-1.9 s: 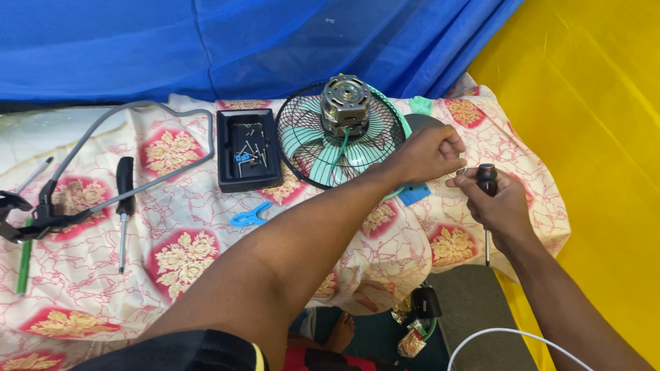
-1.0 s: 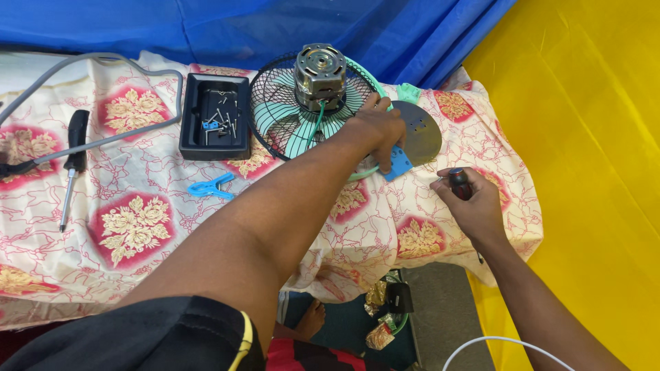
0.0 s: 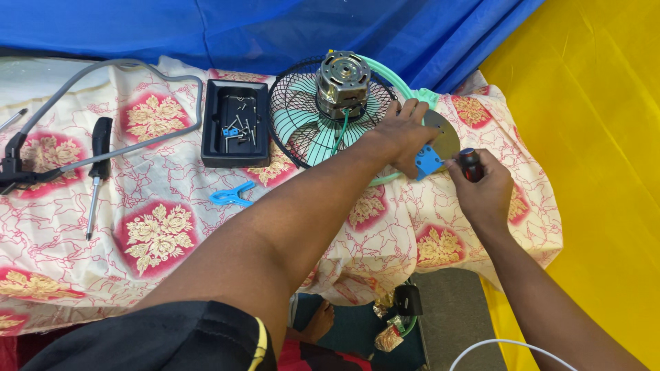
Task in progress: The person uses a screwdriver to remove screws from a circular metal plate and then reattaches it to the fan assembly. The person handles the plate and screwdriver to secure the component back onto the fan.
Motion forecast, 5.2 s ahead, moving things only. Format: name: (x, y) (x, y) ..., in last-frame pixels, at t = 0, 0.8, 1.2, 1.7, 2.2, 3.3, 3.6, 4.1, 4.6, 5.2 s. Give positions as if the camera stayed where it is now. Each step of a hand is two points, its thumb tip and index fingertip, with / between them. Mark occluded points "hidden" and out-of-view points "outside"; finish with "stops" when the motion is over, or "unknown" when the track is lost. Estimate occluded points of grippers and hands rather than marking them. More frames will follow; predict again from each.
screwdriver with black and red handle: (472, 173) (481, 190) (469, 184) (452, 192) (483, 192) (463, 145) (460, 155) (454, 166) (448, 177) (464, 204)
fan assembly with mint green bracket: (336, 113) (338, 116) (340, 117) (336, 123) (343, 128) (342, 125) (339, 127) (339, 129) (341, 128) (332, 129)
small silver screw: (442, 161) (466, 142) (464, 132) (465, 142) (466, 153) hidden hidden hidden hidden hidden
left hand: (409, 180)/(429, 145) (444, 159)/(457, 116) (447, 155)/(451, 109) (437, 165)/(445, 118) (436, 169)/(454, 120) (432, 171)/(455, 116) (425, 181)/(444, 140) (416, 189)/(435, 151) (407, 199)/(433, 159) (417, 178)/(438, 137)
right hand: (448, 164)/(458, 162) (479, 147)/(483, 144) (475, 138)/(473, 134) (463, 144)/(460, 150) (474, 152)/(482, 154) (448, 146)/(457, 139) (439, 156)/(452, 153) (435, 166)/(443, 165) (428, 175)/(428, 179) (450, 166)/(449, 173)

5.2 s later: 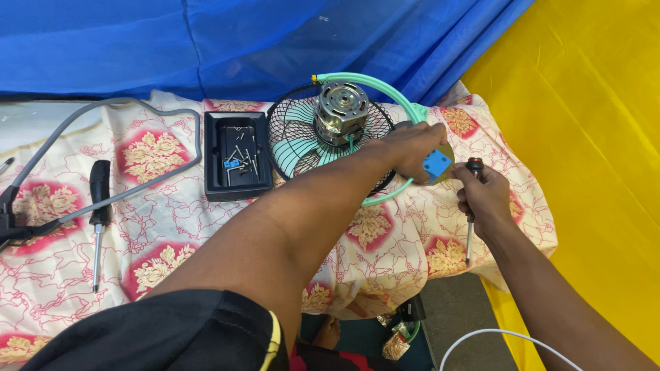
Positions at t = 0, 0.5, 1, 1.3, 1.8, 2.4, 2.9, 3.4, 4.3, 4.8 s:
screwdriver with black and red handle: (472, 204) (469, 190) (464, 189) (460, 178) (457, 178) (456, 182) (473, 217) (461, 226) (467, 164) (464, 155)
fan assembly with mint green bracket: (335, 138) (340, 135) (339, 134) (346, 130) (349, 132) (349, 132) (344, 132) (343, 131) (338, 117) (335, 115)
left hand: (424, 182)/(441, 138) (440, 167)/(453, 116) (440, 163)/(451, 119) (446, 154)/(458, 109) (445, 157)/(459, 109) (447, 156)/(451, 106) (426, 179)/(431, 149) (414, 184)/(422, 165) (418, 167)/(413, 151) (412, 169)/(414, 149)
right hand: (456, 167)/(454, 173) (466, 147)/(463, 156) (467, 143)/(461, 153) (484, 126)/(460, 145) (483, 124)/(461, 137) (480, 132)/(464, 144) (467, 180)/(468, 181) (442, 188)/(443, 197) (459, 168)/(477, 153) (441, 170)/(465, 152)

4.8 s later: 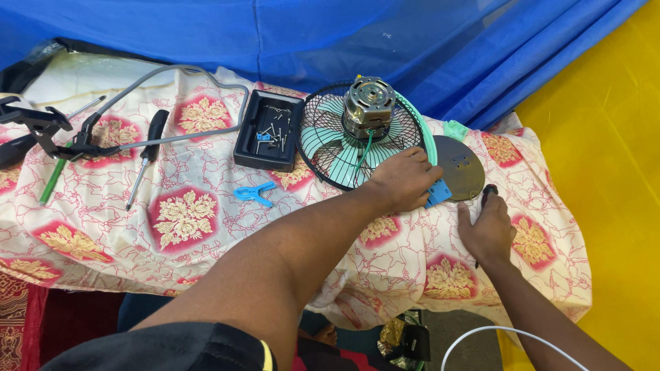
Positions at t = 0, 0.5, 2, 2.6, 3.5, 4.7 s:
screwdriver with black and red handle: (488, 198) (491, 192) (487, 205) (489, 230) (475, 224) (482, 209)
round gray metal plate: (456, 168) (456, 168) (456, 168) (456, 168) (456, 168) (425, 166)
left hand: (427, 196)/(432, 177) (428, 195)/(431, 177) (408, 195)/(425, 179) (402, 210)/(407, 199) (469, 173)/(440, 154) (458, 130)/(460, 163)
right hand: (461, 208)/(490, 196) (458, 215)/(495, 194) (478, 212)/(506, 192) (472, 208)/(480, 221) (469, 193)/(469, 196) (454, 186)/(481, 200)

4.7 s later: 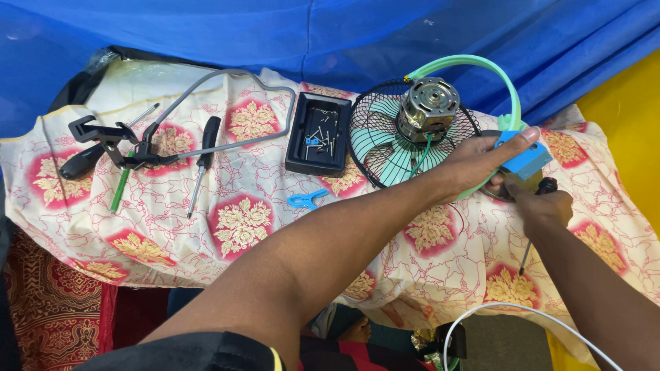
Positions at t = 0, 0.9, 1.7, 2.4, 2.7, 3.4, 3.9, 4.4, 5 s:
screwdriver with black and red handle: (539, 211) (541, 223) (609, 207) (501, 206) (532, 212) (606, 189) (568, 208) (565, 194) (530, 183)
round gray metal plate: (500, 180) (508, 184) (496, 164) hidden (406, 238) (481, 218) (430, 255) (411, 256) (343, 259)
fan assembly with mint green bracket: (418, 135) (415, 142) (414, 138) (414, 143) (414, 144) (418, 138) (404, 135) (397, 134) (370, 117)
left hand: (532, 134)/(526, 167) (536, 148)/(543, 169) (533, 126)/(527, 140) (531, 91)/(507, 128) (544, 166)/(511, 122) (544, 126)/(501, 112) (516, 125)/(502, 116) (489, 152)/(471, 100) (445, 138)/(451, 104)
right hand: (508, 186)/(538, 202) (520, 189)/(531, 198) (582, 168)/(592, 180) (474, 177)/(495, 169) (503, 197)/(524, 162) (555, 156)/(619, 166) (534, 161)/(557, 177) (522, 152)/(542, 169) (485, 146)/(502, 166)

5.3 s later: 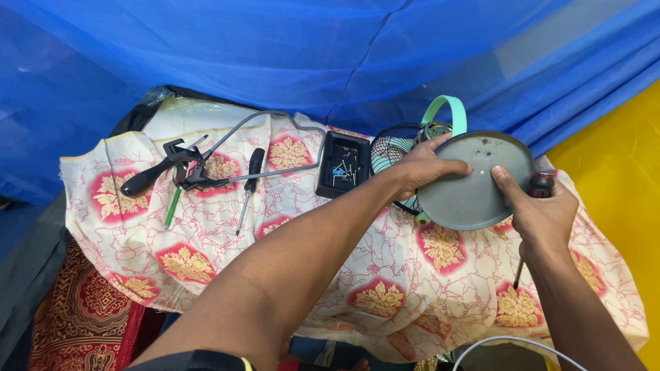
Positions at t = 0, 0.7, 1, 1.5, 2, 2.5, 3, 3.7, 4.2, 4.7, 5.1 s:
screwdriver with black and red handle: (539, 193) (536, 205) (537, 205) (534, 210) (533, 217) (531, 206) (518, 209) (516, 206) (522, 203) stops
round gray metal plate: (475, 180) (477, 188) (477, 190) (477, 194) (479, 198) (475, 185) (466, 187) (459, 191) (464, 190) stops
left hand: (470, 170)/(465, 144) (478, 181)/(475, 152) (478, 181)/(461, 148) (477, 182)/(463, 152) (480, 185)/(469, 158) (475, 173)/(476, 163) (469, 174)/(471, 165) (463, 178)/(461, 164) (462, 176)/(458, 159) (466, 173)/(462, 163) (468, 173)/(462, 160)
right hand: (500, 172)/(517, 179) (502, 182)/(511, 194) (503, 183)/(512, 190) (501, 188)/(510, 199) (501, 192)/(512, 210) (499, 180)/(510, 194) (489, 185)/(499, 196) (482, 186)/(494, 199) (487, 182)/(499, 192) stops

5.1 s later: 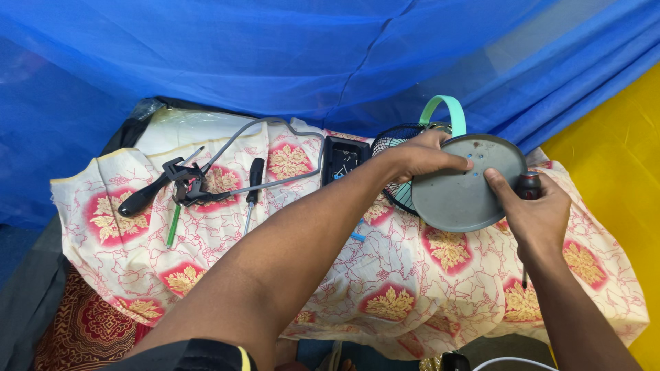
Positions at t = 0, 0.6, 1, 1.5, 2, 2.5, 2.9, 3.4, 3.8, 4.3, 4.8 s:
screwdriver with black and red handle: (528, 192) (545, 162) (533, 160) (532, 228) (524, 230) (527, 233) (523, 231) (521, 232) (520, 235) (518, 233) (508, 232)
round gray metal plate: (469, 182) (472, 183) (477, 183) (485, 185) (488, 185) (495, 189) (491, 192) (489, 194) (484, 195) (480, 189) (470, 184)
fan assembly with mint green bracket: (404, 139) (405, 139) (411, 138) (420, 140) (421, 138) (435, 164) (431, 166) (430, 168) (429, 168) (426, 162) (406, 175)
left hand: (470, 167)/(462, 154) (473, 167)/(464, 156) (478, 167)/(470, 155) (484, 167)/(474, 150) (495, 161)/(484, 171) (363, 137)/(365, 139) (354, 160)/(353, 152) (364, 174)/(363, 166) (363, 180)/(366, 171) (419, 113)/(411, 110) (507, 151)/(508, 148)
right hand: (491, 174)/(503, 183) (505, 157)/(512, 148) (502, 164)/(500, 154) (503, 166)/(491, 154) (512, 166)/(501, 154) (517, 171)/(506, 158) (511, 172)/(496, 161) (511, 174)/(494, 164) (509, 175)/(493, 165) (503, 169)/(487, 159) (499, 164)/(484, 146)

